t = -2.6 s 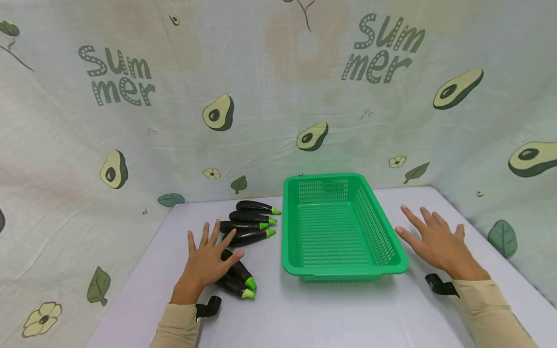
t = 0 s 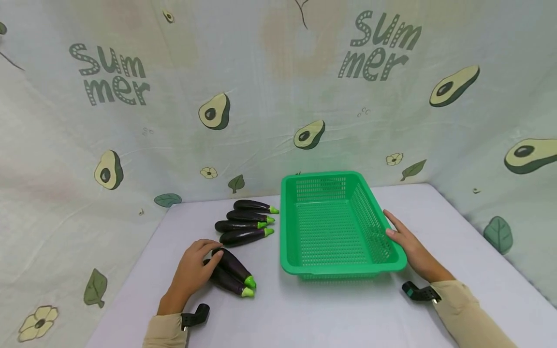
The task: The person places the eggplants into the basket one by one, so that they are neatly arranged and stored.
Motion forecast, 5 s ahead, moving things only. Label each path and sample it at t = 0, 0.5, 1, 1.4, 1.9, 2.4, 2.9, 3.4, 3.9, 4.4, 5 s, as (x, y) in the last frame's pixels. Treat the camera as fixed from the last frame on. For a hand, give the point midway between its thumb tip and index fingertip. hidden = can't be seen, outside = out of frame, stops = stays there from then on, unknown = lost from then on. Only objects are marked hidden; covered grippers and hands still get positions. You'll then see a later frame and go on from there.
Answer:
dark purple eggplant with pale green stem: (226, 280) (226, 280) (226, 280) (225, 280) (226, 278) (230, 275) (231, 274) (231, 272) (232, 269) (227, 254) (222, 245)
dark purple eggplant with bright green stem: (233, 266) (233, 266) (233, 266) (233, 266) (236, 264) (238, 261) (236, 260) (236, 260) (234, 261) (227, 277) (225, 280)
left hand: (220, 252) (213, 257) (214, 266) (216, 269) (218, 273) (217, 274) (218, 274) (218, 273) (220, 270) (213, 260) (209, 252)

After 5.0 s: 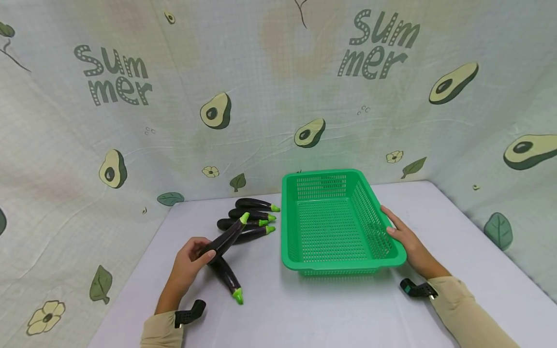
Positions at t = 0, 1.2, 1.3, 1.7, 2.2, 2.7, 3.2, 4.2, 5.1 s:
dark purple eggplant with pale green stem: (224, 242) (235, 226) (237, 224) (237, 216) (249, 205) (254, 196) (266, 192) (283, 191) (297, 189)
left hand: (212, 249) (228, 231) (230, 229) (233, 220) (243, 211) (251, 205) (264, 199) (282, 194) (294, 192)

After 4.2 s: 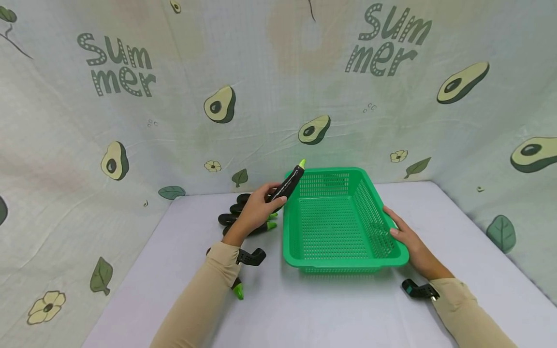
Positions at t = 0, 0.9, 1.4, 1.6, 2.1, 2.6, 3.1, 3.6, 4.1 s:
dark purple eggplant with pale green stem: (286, 188) (300, 187) (303, 184) (304, 182) (307, 180) (311, 177) (316, 180) stops
left hand: (285, 191) (297, 190) (302, 185) (303, 183) (309, 178) (312, 174) (316, 179) (319, 181) (320, 182)

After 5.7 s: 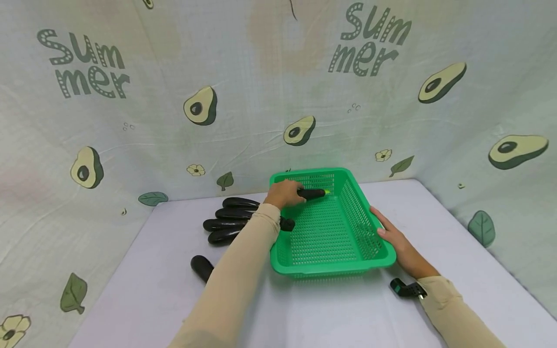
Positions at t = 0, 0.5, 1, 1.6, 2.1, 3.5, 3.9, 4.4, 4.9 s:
dark purple eggplant with pale green stem: (306, 194) (305, 199) (305, 198) (306, 200) (308, 200) (308, 201) (309, 205) (307, 209) (307, 209)

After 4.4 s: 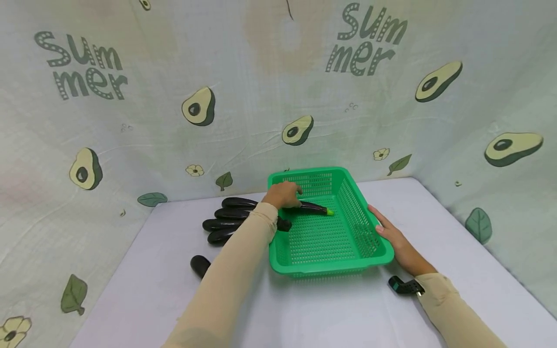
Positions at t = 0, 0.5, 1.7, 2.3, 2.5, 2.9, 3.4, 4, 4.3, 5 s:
left hand: (304, 200) (304, 190) (285, 192) (263, 208) (256, 213) (236, 222) (221, 227) (210, 247) (208, 252) (205, 258)

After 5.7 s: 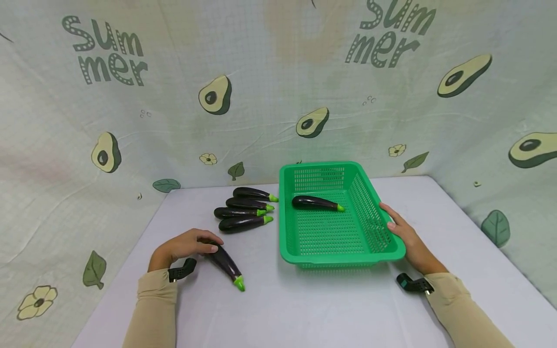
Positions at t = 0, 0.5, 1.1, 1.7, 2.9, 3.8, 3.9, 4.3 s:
dark purple eggplant with bright green stem: (225, 262) (231, 254) (238, 240) (242, 230) (249, 219) (253, 214) stops
left hand: (218, 249) (220, 249) (223, 240) (228, 237) (239, 224) (243, 221) stops

